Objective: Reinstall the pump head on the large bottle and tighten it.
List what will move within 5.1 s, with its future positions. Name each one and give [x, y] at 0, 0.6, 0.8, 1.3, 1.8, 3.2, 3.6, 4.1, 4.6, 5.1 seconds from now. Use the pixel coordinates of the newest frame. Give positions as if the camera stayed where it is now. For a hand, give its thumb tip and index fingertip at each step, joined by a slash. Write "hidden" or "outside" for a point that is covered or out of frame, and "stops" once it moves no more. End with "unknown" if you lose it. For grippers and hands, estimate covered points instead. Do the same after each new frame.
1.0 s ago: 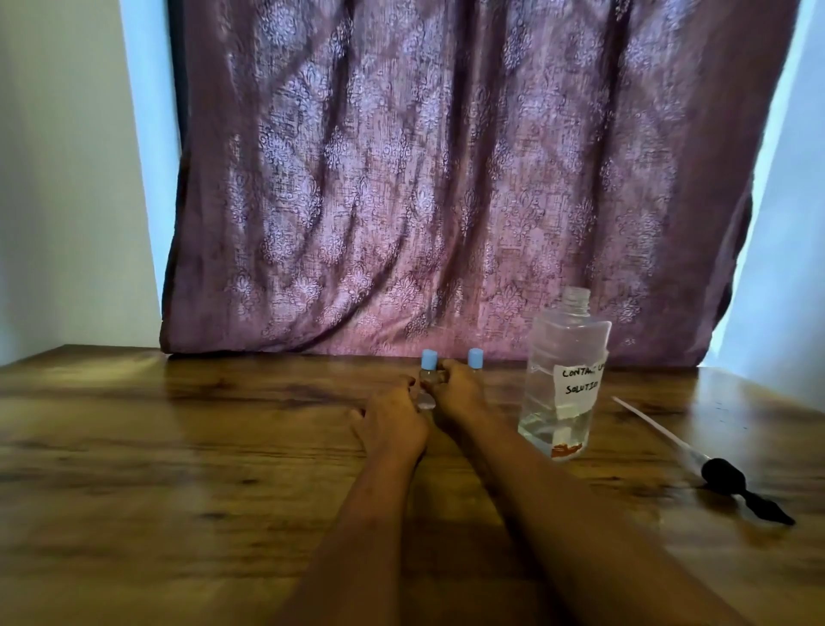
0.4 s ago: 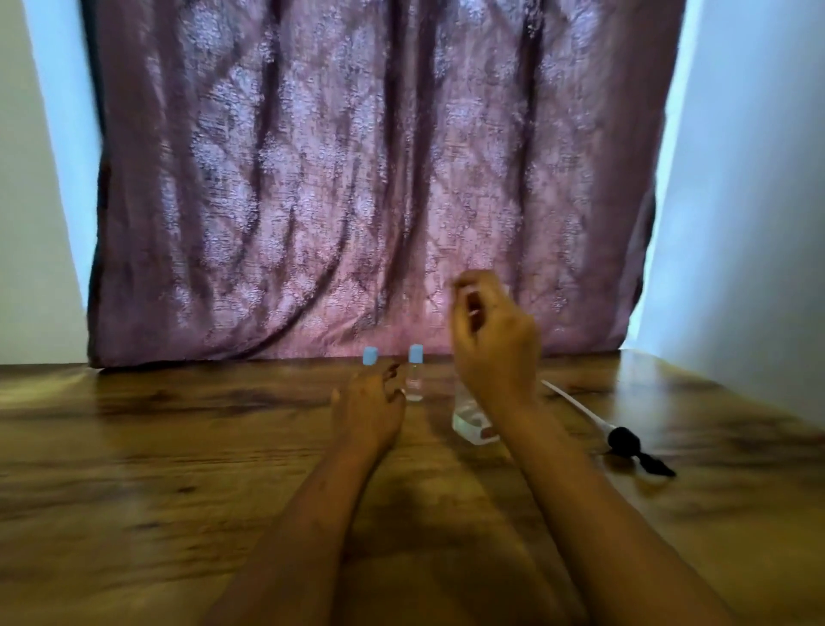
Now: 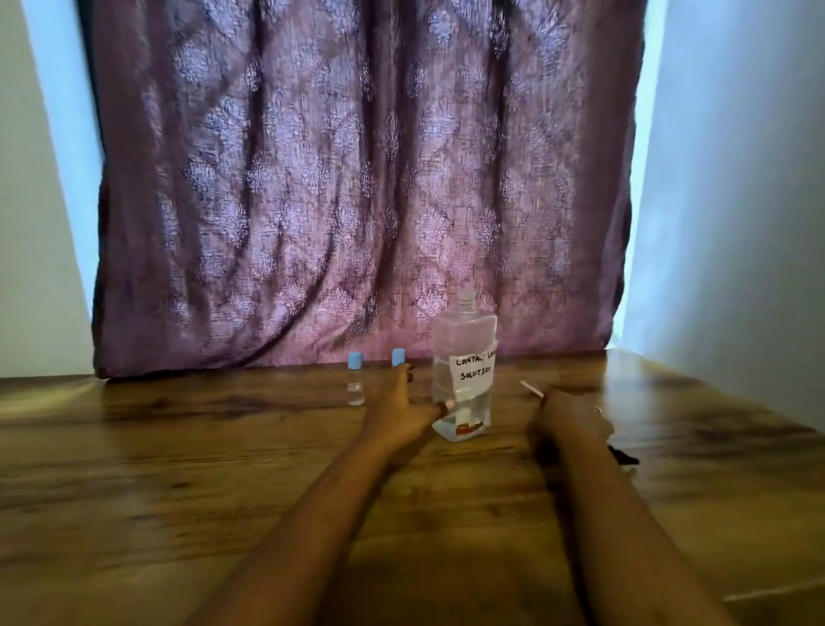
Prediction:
large clear bottle with handwritten label: [464, 370] [440, 366] [434, 364] [437, 365] [443, 364] [458, 374] stops
black pump head with tube: [615, 453] [496, 387] [540, 314] [552, 167] [517, 170] [454, 287] [458, 287] stops
left hand: [470, 394]/[421, 357] [459, 389]/[424, 362] [450, 387]/[417, 360] [448, 388]/[421, 363] [451, 393]/[426, 363] [472, 399]/[446, 369] [474, 400]/[449, 368] stops
right hand: [545, 430]/[546, 416] [520, 372]/[511, 363] [511, 324]/[508, 329] [510, 195]/[494, 210] [488, 205]/[477, 223] [461, 297]/[460, 280] [453, 296]/[464, 273] [462, 288]/[463, 276] [456, 293]/[462, 276] [455, 294]/[459, 281]

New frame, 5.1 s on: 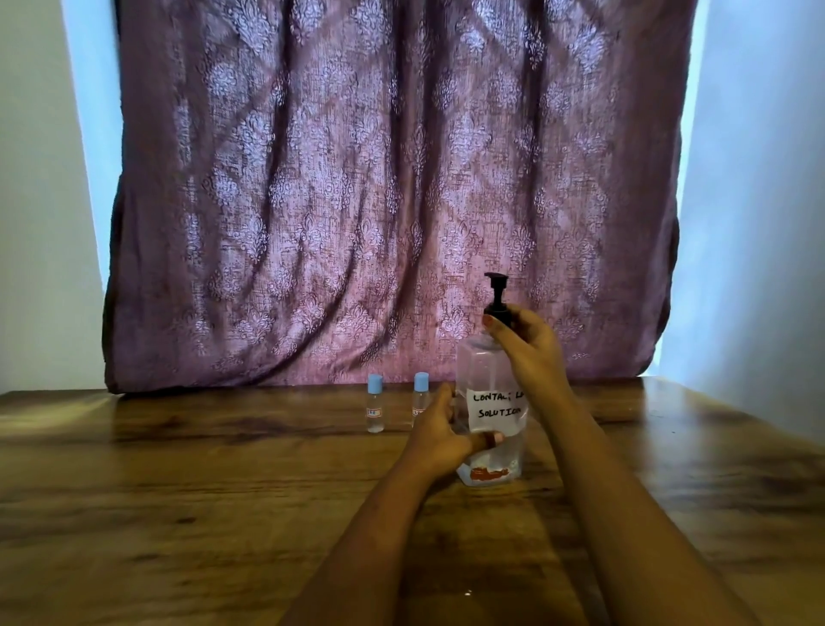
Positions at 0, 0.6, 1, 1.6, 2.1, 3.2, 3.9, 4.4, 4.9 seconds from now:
large clear bottle with handwritten label: [491, 407] [492, 409] [492, 409] [491, 408] [492, 408] [491, 408] [493, 407] [485, 394] [499, 380]
left hand: [511, 438]/[479, 392] [511, 438]/[482, 396] [510, 439]/[480, 395] [510, 439]/[481, 396] [510, 440]/[481, 396] [506, 438]/[479, 397] [509, 427]/[478, 401] [489, 437]/[470, 384] [459, 435]/[436, 371]
right hand: [487, 318]/[492, 303] [479, 315]/[498, 308] [478, 319]/[497, 308] [475, 318]/[496, 305] [478, 316]/[503, 305] [479, 315]/[487, 308] [485, 310]/[495, 305] [450, 404]/[511, 354] [472, 388]/[519, 363]

